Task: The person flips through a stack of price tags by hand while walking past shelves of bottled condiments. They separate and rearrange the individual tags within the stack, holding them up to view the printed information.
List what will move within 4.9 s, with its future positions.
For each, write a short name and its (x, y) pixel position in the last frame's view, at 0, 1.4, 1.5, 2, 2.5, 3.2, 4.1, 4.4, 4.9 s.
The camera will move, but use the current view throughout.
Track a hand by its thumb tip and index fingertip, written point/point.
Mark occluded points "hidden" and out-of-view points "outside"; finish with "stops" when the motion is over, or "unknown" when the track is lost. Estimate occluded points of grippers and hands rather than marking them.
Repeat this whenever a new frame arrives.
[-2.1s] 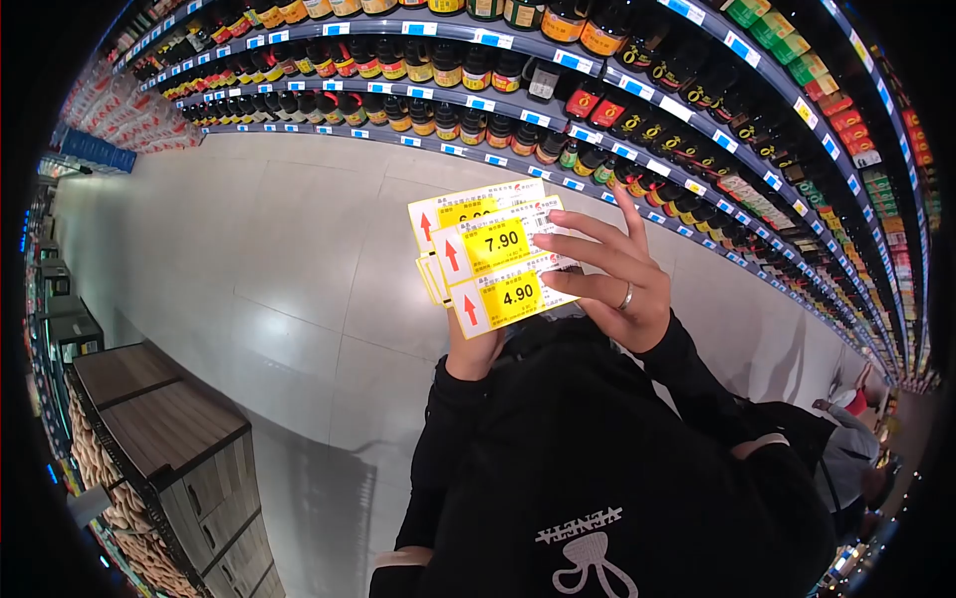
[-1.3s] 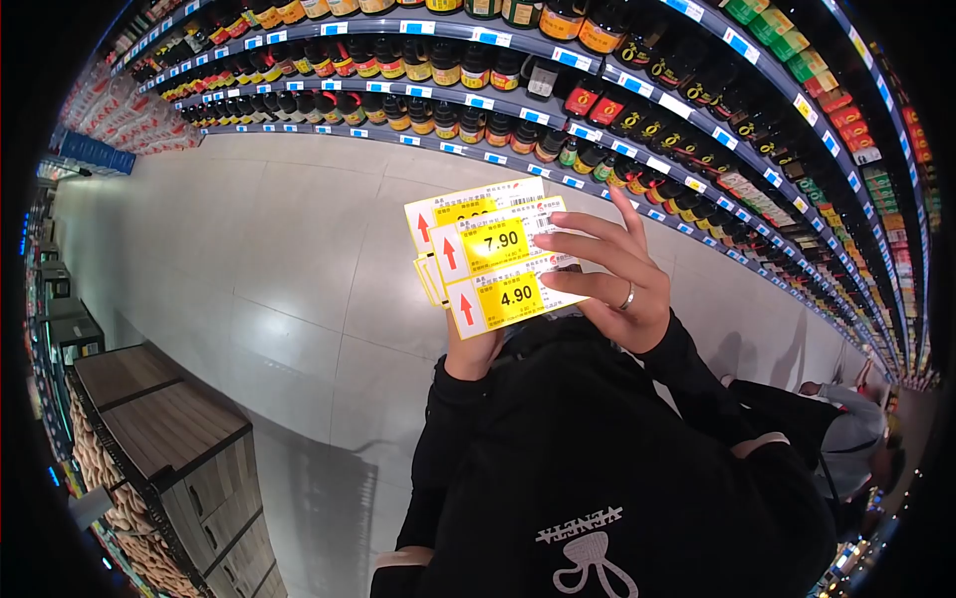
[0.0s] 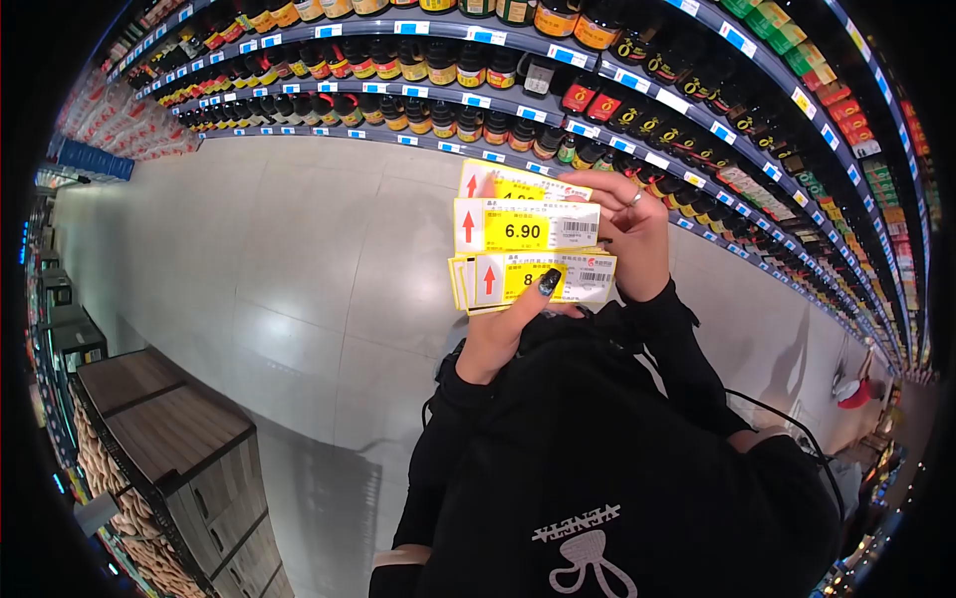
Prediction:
stack of yellow and white price tags: (529, 251) (525, 261) (530, 262) (518, 265) (505, 277) (498, 278) (479, 242) (467, 249) (450, 257)
yellow 8.80 price tag: (544, 280) (581, 152) (558, 193) hidden hidden hidden hidden hidden hidden
yellow 4.90 and 10.90 price tag pair: hidden hidden hidden hidden hidden (498, 287) (550, 254) (548, 247) (530, 251)
left hand: (544, 281)/(549, 240) (535, 268)/(541, 240) (537, 267)/(543, 241) (529, 262)/(511, 212) (519, 283)/(480, 207) (431, 335)/(455, 210) (468, 236)/(507, 205) (460, 237)/(485, 206) (445, 249)/(463, 213)
right hand: (581, 202)/(575, 177) (627, 167)/(615, 153) (610, 185)/(599, 170) (580, 249)/(563, 241) (554, 286)/(551, 246) (570, 335)/(544, 312) (570, 219)/(572, 210) (582, 211)/(577, 193) (576, 228)/(571, 200)

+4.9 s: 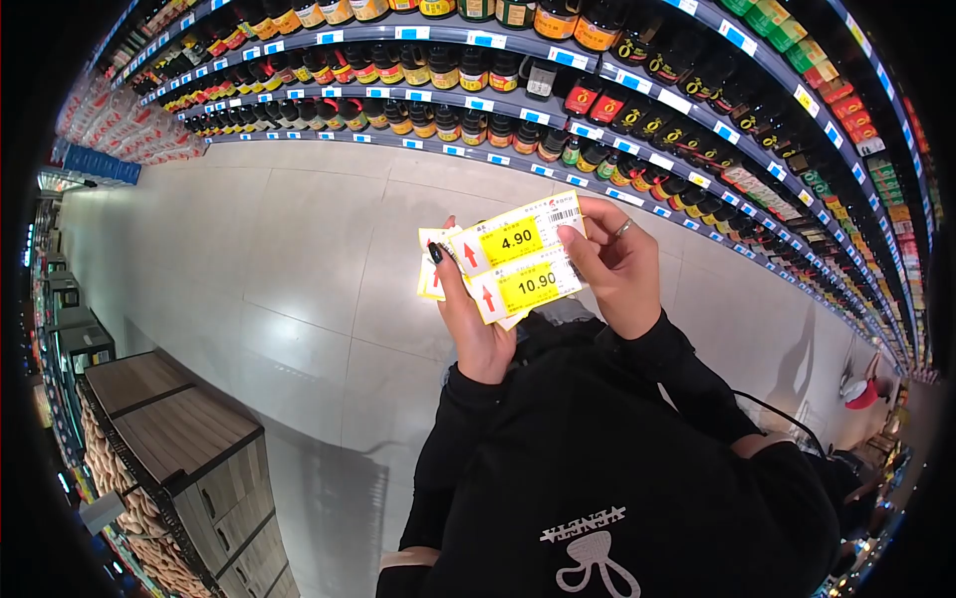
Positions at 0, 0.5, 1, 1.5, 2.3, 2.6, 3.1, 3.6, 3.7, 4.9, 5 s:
stack of yellow and white price tags: (445, 265) (475, 268) (477, 276) (490, 284) (495, 296) (479, 294) (470, 285) (455, 282) (453, 281) (445, 274) (446, 274)
yellow 4.90 and 10.90 price tag pair: (523, 259) (580, 190) hidden hidden hidden hidden hidden hidden hidden hidden hidden
folded 9.90 and 11.90 price tag strip: hidden (487, 291) (497, 296) (504, 303) (550, 241) (625, 226) (580, 248) (529, 262) (529, 260) (512, 264) (512, 265)
left hand: (440, 257)/(458, 221) (440, 258)/(466, 216) (448, 269)/(462, 229) (468, 278)/(471, 245) (475, 289)/(473, 260) (443, 292)/(443, 250) (437, 285)/(438, 242) (454, 274)/(433, 231) (457, 271)/(432, 230) (449, 264)/(431, 234) (449, 264)/(432, 234)
right hand: (566, 236)/(562, 208) (620, 223)/(603, 203) (543, 291)/(524, 282) (526, 316)/(531, 266) (572, 267)/(564, 253) (614, 251)/(647, 185) (583, 265)/(590, 223) (547, 260)/(550, 228) (546, 258)/(548, 229) (553, 251)/(570, 254) (555, 251)/(569, 253)

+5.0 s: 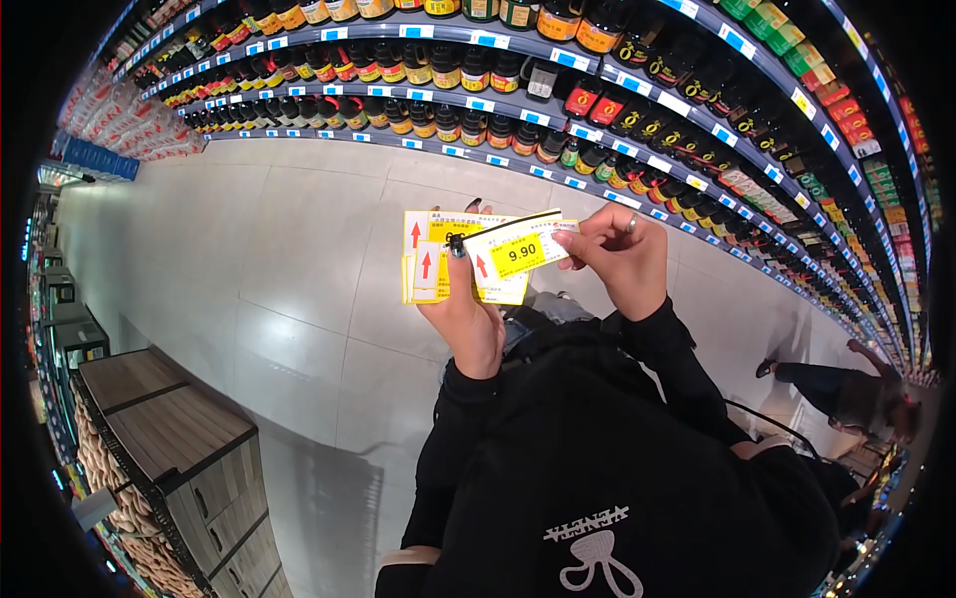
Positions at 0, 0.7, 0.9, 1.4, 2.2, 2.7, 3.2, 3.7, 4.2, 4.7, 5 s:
folded 9.90 and 11.90 price tag strip: (521, 250) (522, 255) (527, 254) (529, 242) (533, 243) (556, 223) (551, 249) (530, 228) stops
left hand: (458, 248)/(441, 219) (459, 251)/(445, 223) (464, 251)/(450, 225) (472, 251)/(457, 226) (471, 251)/(457, 235) (467, 250)/(453, 234) (469, 247)/(462, 225) (464, 251)/(450, 234) stops
right hand: (564, 237)/(577, 240) (570, 244)/(576, 248) (576, 243)/(584, 228) (582, 243)/(595, 234) (587, 234)/(586, 229) (604, 216)/(604, 206) (596, 244)/(587, 234) (601, 246)/(580, 219) (576, 244)/(583, 227) (576, 247)/(583, 217) (574, 246)/(581, 216)

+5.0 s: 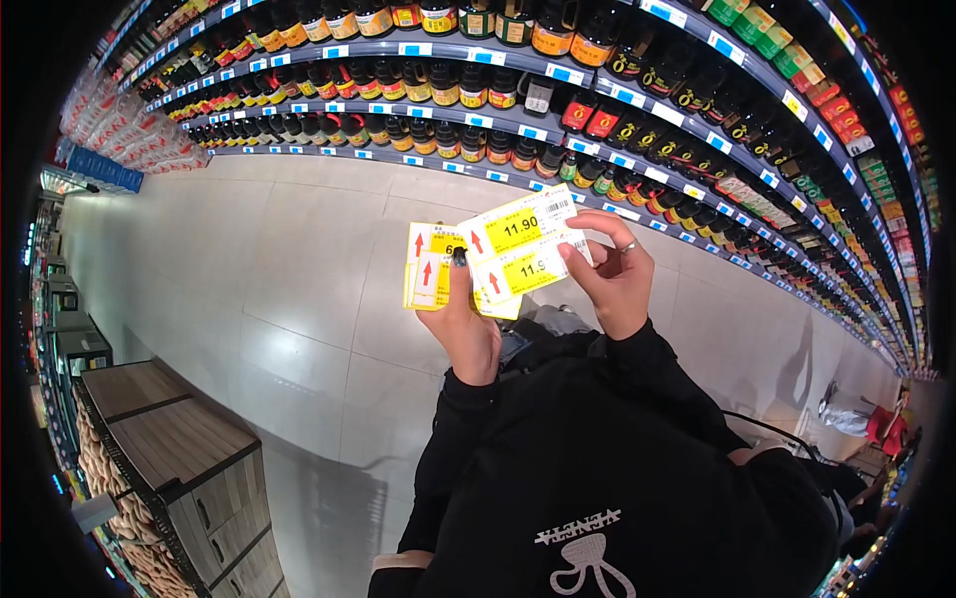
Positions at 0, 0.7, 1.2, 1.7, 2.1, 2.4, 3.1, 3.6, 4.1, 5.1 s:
stack of yellow and white price tags: (450, 269) (429, 272) (428, 273) (433, 278) (436, 270) (432, 265) (363, 269) (268, 304) (158, 290) (115, 254)
folded 9.90 and 11.90 price tag strip: (526, 244) (507, 266) (505, 280) (509, 283) (510, 287) (505, 283) (423, 280) (293, 288) (165, 264) (117, 228)
left hand: (457, 263)/(444, 246) (443, 262)/(432, 233) (440, 267)/(423, 232) (441, 271)/(415, 234) (443, 268)/(417, 229) (441, 266)/(415, 225) (368, 271)/(354, 243) (267, 303)/(261, 291) (157, 284)/(156, 284) (112, 251)/(116, 246)
right hand: (565, 254)/(571, 225) (549, 272)/(554, 246) (548, 285)/(552, 257) (556, 290)/(557, 263) (555, 294)/(556, 264) (553, 290)/(551, 263) (469, 283)/(453, 272) (321, 275)/(308, 271) (176, 251)/(173, 251) (121, 220)/(120, 218)

